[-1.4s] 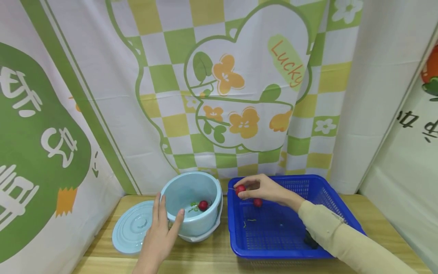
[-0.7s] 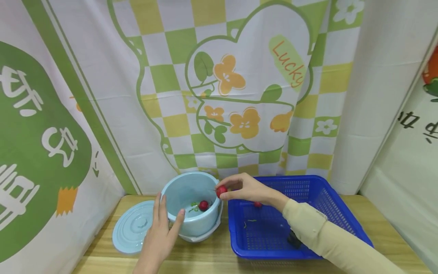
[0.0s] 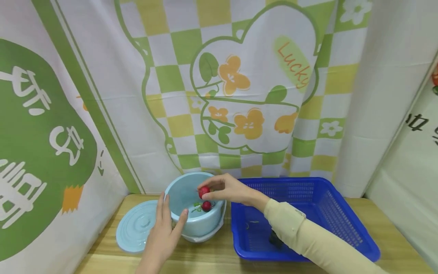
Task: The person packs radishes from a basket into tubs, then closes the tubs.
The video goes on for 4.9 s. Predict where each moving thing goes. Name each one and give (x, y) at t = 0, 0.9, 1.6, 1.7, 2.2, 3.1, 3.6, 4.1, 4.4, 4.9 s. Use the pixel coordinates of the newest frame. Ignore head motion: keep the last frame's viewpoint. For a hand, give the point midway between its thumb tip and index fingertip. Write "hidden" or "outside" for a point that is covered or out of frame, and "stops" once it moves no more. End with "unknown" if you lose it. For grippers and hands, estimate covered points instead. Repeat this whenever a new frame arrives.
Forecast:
red radish: (204, 193) (200, 203) (200, 205) (199, 207) hidden hidden hidden hidden hidden hidden
right hand: (205, 193) (201, 207) (200, 207) (200, 209) (200, 207) (201, 205) (220, 189) (243, 187) (250, 190) (256, 193)

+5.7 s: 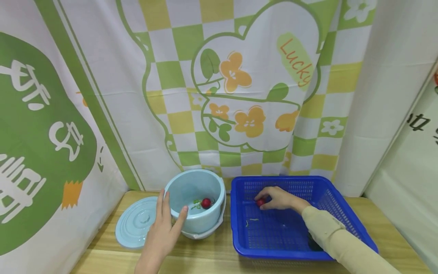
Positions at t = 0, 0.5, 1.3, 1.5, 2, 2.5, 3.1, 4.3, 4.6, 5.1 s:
red radish: (261, 202) (263, 204) (264, 204) (263, 204) (255, 196) (248, 184) (238, 177) (208, 196) (209, 199) (205, 200)
right hand: (260, 204) (263, 207) (264, 209) (263, 209) (254, 198) (248, 185) (239, 176) (208, 197) (208, 200) (206, 201)

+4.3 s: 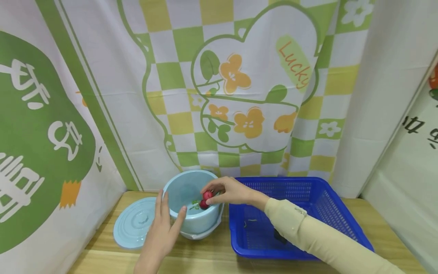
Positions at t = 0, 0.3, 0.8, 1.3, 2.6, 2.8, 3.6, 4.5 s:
left hand: (179, 197) (179, 198) (179, 197) (179, 197) (180, 197) (180, 198) (178, 198) (185, 232)
right hand: (207, 198) (206, 201) (204, 201) (204, 202) (221, 184) (235, 181) (326, 199) (330, 223)

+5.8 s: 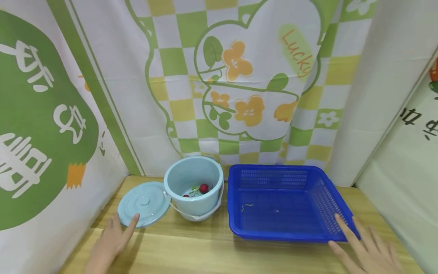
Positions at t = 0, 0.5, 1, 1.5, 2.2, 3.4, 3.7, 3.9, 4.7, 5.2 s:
light blue round lid: (144, 203) (144, 203) (144, 205) (144, 204) (145, 206) (146, 207) (146, 210) (146, 211) (146, 216) (146, 218)
left hand: (131, 214) (143, 204) (136, 206) (132, 211) (131, 209) (130, 204) (129, 206) (129, 208) (131, 213) (132, 216)
right hand: (333, 233) (339, 232) (342, 234) (343, 236) (342, 232) (277, 226) (218, 237) (188, 246) (166, 226) (170, 217)

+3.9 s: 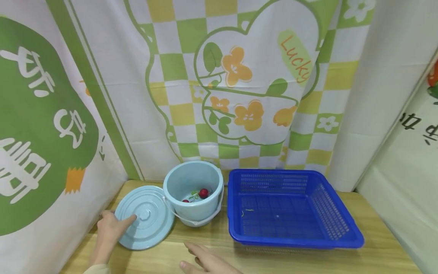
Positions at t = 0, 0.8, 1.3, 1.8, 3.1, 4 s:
light blue round lid: (144, 216) (144, 221) (145, 224) (140, 224) (158, 187) (193, 179)
left hand: (128, 212) (130, 217) (131, 220) (125, 223) (142, 186) (180, 177)
right hand: (187, 252) (165, 230) (169, 222) (165, 220) (183, 185) (213, 174)

